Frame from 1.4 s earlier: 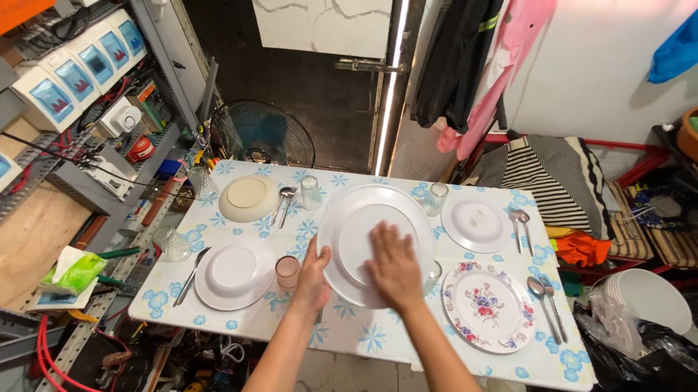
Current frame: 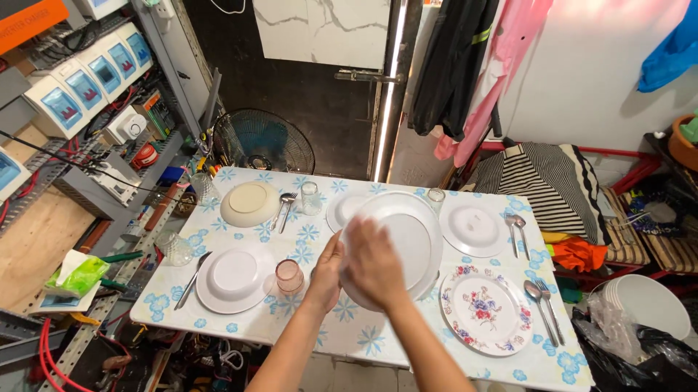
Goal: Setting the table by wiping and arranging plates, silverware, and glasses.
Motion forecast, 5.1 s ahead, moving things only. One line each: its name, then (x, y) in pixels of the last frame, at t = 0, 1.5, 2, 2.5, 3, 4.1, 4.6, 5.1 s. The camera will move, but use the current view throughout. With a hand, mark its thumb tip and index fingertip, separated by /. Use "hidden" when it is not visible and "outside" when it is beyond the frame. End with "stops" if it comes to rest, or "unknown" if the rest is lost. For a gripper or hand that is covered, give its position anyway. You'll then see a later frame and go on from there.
white plate with floral pattern: (392, 250) (377, 253) (376, 252) (369, 239) (373, 257) (375, 274) (346, 237) (349, 259)
left hand: (339, 243)/(345, 230) (322, 251)/(328, 240) (316, 242)/(319, 233) (308, 235)/(313, 225) (313, 241)/(319, 230) (318, 245)/(328, 234) (291, 245)/(296, 235) (316, 260)/(312, 251)
right hand: (351, 258)/(355, 224) (405, 238)/(415, 219) (379, 245)/(390, 214) (363, 248)/(373, 218) (373, 230)/(381, 201) (338, 243)/(340, 211) (337, 299)/(335, 272) (419, 281)/(409, 272)

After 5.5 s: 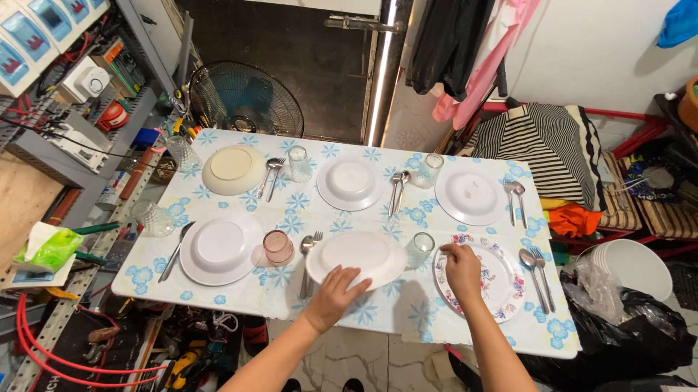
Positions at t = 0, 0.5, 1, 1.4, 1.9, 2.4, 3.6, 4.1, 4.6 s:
white plate with floral pattern: (356, 259) (363, 267) (363, 268) stops
white plate with floral pattern: (480, 278) (480, 278) (480, 278) (480, 278) (479, 277) (491, 261) (349, 209) (330, 191) (311, 189)
left hand: (352, 291)/(367, 277) (358, 308)/(378, 300) (357, 314)/(377, 302) (407, 295)/(410, 288) (442, 283)/(439, 277) (440, 238)/(439, 227) (296, 194)/(302, 185) (276, 177)/(282, 169) (259, 171)/(267, 164)
right hand: (451, 252)/(443, 247) (418, 252)/(438, 232) (421, 249)/(437, 229) (473, 260)/(469, 252) (498, 294)/(498, 289) (496, 260)/(504, 244) (353, 262)/(357, 232) (303, 247)/(298, 219) (300, 231)/(306, 196)

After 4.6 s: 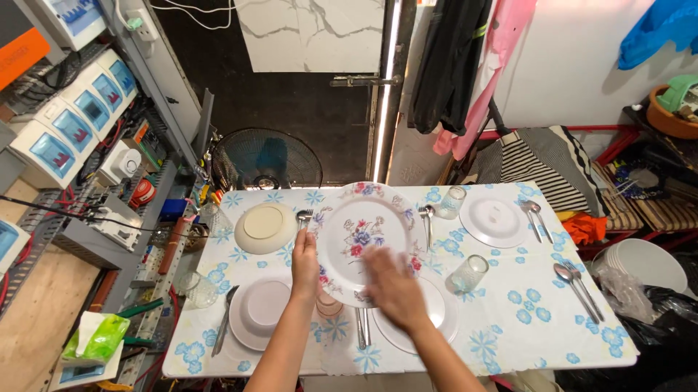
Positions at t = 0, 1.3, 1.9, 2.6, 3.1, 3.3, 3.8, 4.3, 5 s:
white plate with floral pattern: (365, 243) (385, 271) (331, 228) (359, 261) (370, 247) (387, 250) (389, 245) (422, 242) (420, 246)
left hand: (310, 233)/(312, 224) (321, 245)/(328, 235) (269, 229)/(281, 220) (300, 240)/(312, 236) (304, 237)/(319, 231) (319, 237)/(330, 230) (328, 231)/(340, 226) (354, 239)/(358, 228) (351, 245)/(358, 236)
right hand: (367, 287)/(369, 252) (343, 254)/(344, 228) (355, 289)/(346, 266) (379, 227)/(386, 202) (336, 274)/(328, 247) (386, 233)/(388, 201) (377, 285)/(361, 259) (470, 240)/(468, 232) (444, 264)/(448, 231)

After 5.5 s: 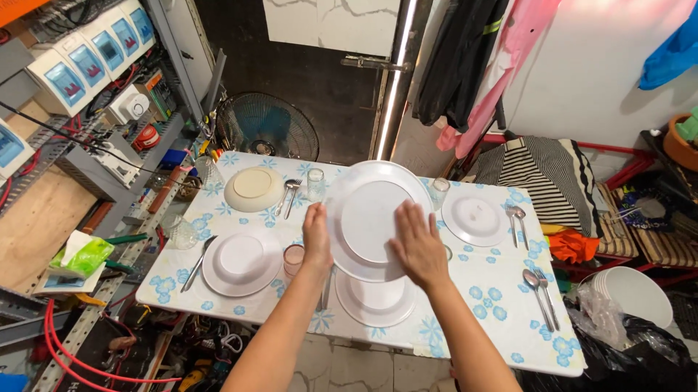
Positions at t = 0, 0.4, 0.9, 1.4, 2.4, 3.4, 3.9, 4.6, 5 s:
white plate with floral pattern: (378, 221) (378, 219) (394, 215) (413, 227) (390, 218) (398, 215) (375, 207) (340, 207) (332, 203)
left hand: (322, 208)/(328, 206) (321, 207)/(329, 203) (334, 205)/(341, 202) (353, 204)/(361, 199) (332, 205)/(340, 202) (339, 207)/(343, 202) (316, 196)/(323, 191) (289, 191)/(294, 187) (279, 190)/(287, 186)
right hand: (388, 242)/(395, 208) (391, 257)/(393, 225) (355, 273)/(351, 240) (380, 234)/(387, 202) (424, 224)/(437, 201) (348, 225)/(347, 197) (408, 214)/(421, 188) (348, 236)/(353, 204) (298, 249)/(302, 213)

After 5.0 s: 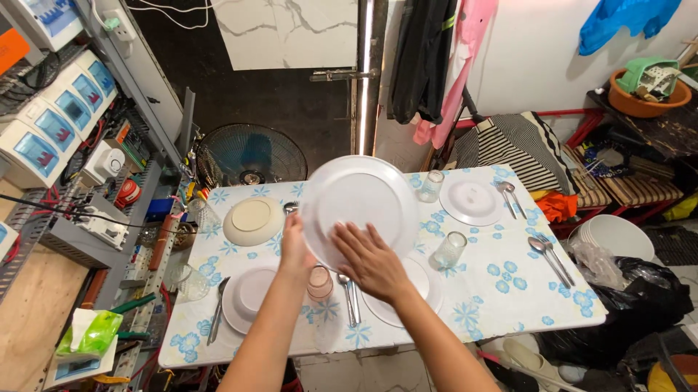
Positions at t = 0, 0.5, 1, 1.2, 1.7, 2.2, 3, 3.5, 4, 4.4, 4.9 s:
white plate with floral pattern: (359, 213) (394, 244) (405, 203) (445, 211) (527, 220) (511, 259) (507, 270) (499, 253) (499, 253) hidden hidden
clear textured drinking glass: (203, 215) (203, 215) (203, 215) (203, 215) (203, 215) (203, 215) (203, 215) (203, 215) (203, 215) (203, 215) (190, 204)
left hand: (297, 213)/(304, 206) (335, 224)/(341, 219) (352, 223)/(356, 216) (385, 222)/(385, 214) (460, 220)/(464, 214) (409, 232)/(412, 227) (395, 241)/(394, 236) (338, 223)/(354, 230) (269, 234)/(275, 232) (221, 222)/(223, 221) (195, 207)/(200, 190)
right hand: (339, 267)/(335, 230) (351, 255)/(349, 226) (454, 241)/(447, 231) (535, 221)/(527, 209) (575, 223)/(566, 219) (547, 266)/(553, 272) (538, 272)/(550, 272) (477, 211)/(472, 210) (370, 221)/(366, 226) (311, 229)/(304, 226) (295, 226)/(296, 223)

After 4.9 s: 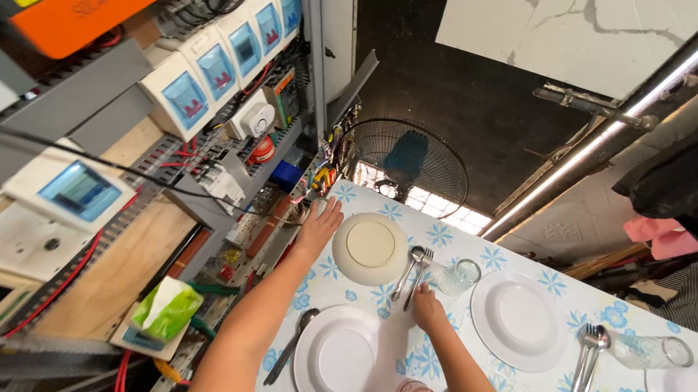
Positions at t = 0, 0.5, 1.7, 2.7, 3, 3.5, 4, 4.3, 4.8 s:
cream plate with gray patterned rim: (370, 248) (370, 248) (370, 248) (368, 248) (369, 251) (368, 247) (371, 242) (373, 217) (357, 249)
left hand: (326, 228)/(340, 210) (322, 211)/(323, 200) (345, 226)/(308, 213) (384, 276)/(390, 262) (385, 280)/(393, 259) (384, 282)/(402, 263) (391, 273)/(407, 252) (363, 217)/(362, 205) (327, 259)/(322, 252)

